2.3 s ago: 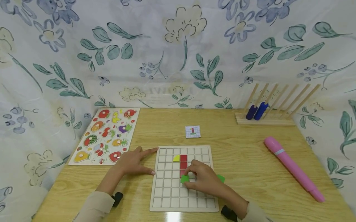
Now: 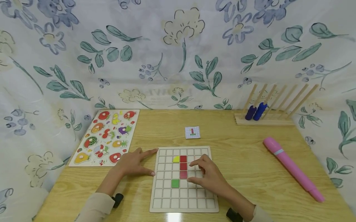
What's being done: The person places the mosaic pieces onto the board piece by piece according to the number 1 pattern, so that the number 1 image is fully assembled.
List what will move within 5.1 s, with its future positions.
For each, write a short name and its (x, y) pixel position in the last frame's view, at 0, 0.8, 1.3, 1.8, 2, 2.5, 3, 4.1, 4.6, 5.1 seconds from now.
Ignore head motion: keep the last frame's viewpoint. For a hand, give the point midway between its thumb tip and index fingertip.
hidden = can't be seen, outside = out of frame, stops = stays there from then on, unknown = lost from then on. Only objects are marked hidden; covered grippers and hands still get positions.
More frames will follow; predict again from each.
green square tile: (220, 179) (220, 179) (220, 179) (220, 179) (220, 178) (219, 178) (213, 178) (190, 182) (185, 182) (183, 183)
right hand: (185, 174) (205, 172) (213, 177) (215, 180) (217, 180) (215, 180) (208, 180) (187, 185) (182, 184) (180, 184)

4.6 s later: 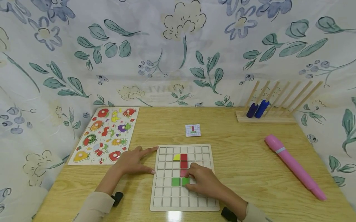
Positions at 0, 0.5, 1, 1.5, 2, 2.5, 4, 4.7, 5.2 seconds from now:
green square tile: (222, 191) (222, 191) (222, 191) (222, 191) (222, 191) (222, 190) (223, 190) (220, 186) (210, 181)
right hand: (183, 183) (181, 183) (187, 181) (201, 182) (212, 190) (216, 192) (216, 192) (213, 188) (204, 183)

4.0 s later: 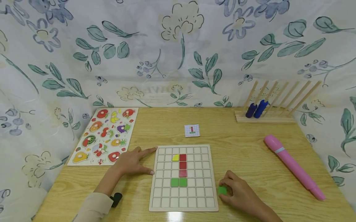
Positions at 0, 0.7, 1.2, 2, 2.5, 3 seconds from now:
green square tile: (222, 191) (218, 187) (209, 181) (198, 179) (194, 180) (191, 181)
right hand: (215, 192) (211, 188) (202, 184) (191, 181) (187, 183) (184, 183)

